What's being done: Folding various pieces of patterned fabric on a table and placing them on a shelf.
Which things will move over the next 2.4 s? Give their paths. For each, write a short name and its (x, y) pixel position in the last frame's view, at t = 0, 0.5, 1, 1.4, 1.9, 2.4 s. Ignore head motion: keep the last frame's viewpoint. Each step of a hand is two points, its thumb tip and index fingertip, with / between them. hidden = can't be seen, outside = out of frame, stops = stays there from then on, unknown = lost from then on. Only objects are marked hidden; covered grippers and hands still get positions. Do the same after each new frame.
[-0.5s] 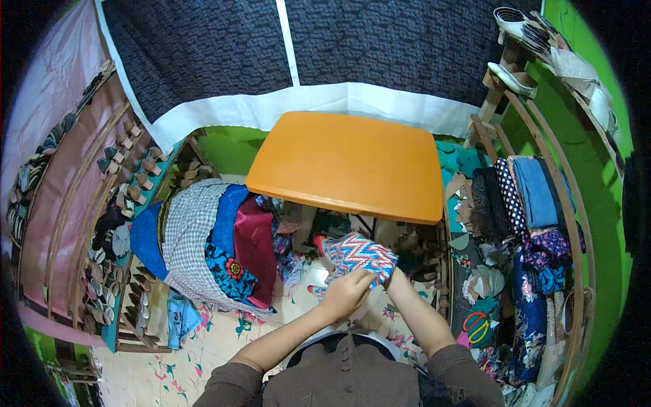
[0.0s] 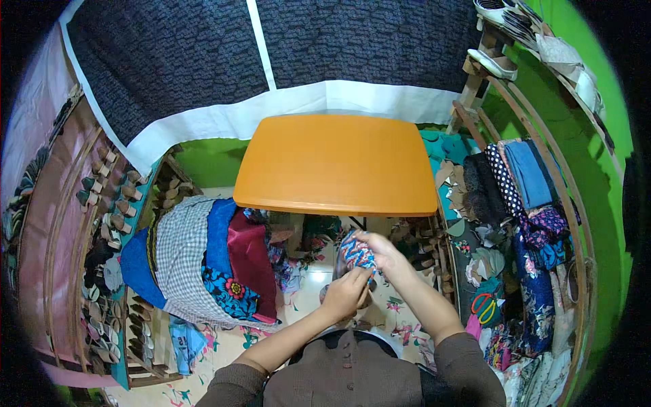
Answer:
multicolored zigzag patterned fabric: (355, 256) (348, 216) (342, 202) (377, 215) (419, 239) (432, 220)
left hand: (369, 286)/(372, 272) (303, 250)/(292, 232) (248, 184)/(224, 174) (302, 228)/(323, 231) (363, 264)/(378, 263) (386, 241)/(400, 241)
right hand: (356, 232)/(349, 237) (359, 177)/(342, 178) (460, 137)/(440, 128) (458, 152)/(437, 143) (468, 173)/(450, 167) (486, 168)/(470, 164)

